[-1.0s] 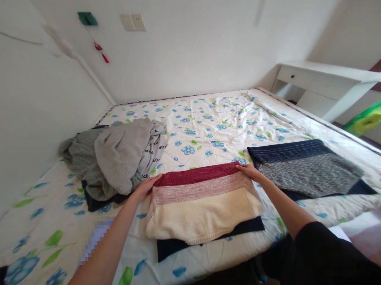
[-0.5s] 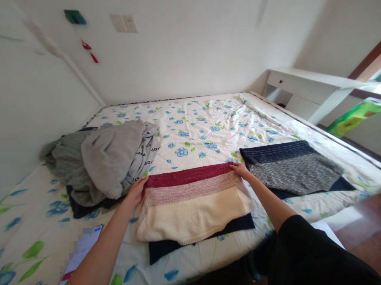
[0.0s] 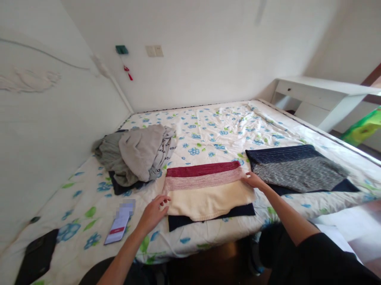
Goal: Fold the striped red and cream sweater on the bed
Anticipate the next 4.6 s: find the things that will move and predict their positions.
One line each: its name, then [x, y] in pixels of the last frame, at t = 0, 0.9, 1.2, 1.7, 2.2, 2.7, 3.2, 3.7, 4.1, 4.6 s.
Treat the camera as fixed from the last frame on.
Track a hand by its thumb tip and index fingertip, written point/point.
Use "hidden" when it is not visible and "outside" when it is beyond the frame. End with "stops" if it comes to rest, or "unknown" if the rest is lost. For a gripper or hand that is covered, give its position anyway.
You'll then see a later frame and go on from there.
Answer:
left hand: [167, 208]/[170, 202] [175, 217]/[179, 213] [177, 219]/[166, 232] [172, 231]/[161, 234] [165, 201]/[161, 201] [165, 202]/[165, 194] [186, 217]/[188, 218] [190, 193]/[193, 192] [198, 176]/[196, 168] [180, 180]/[176, 172]
right hand: [241, 179]/[244, 175] [232, 214]/[227, 211] [252, 200]/[252, 195] [246, 197]/[250, 199] [248, 187]/[250, 191] [251, 191]/[252, 189] [233, 212]/[228, 211] [225, 192]/[223, 188] [200, 178]/[203, 168] [233, 174]/[237, 167]

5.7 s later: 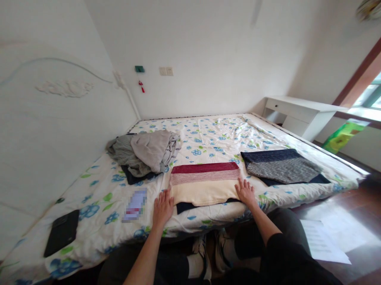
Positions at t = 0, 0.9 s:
left hand: [171, 199]/[169, 190] [191, 171]/[190, 166]
right hand: [237, 185]/[240, 178] [199, 171]/[201, 165]

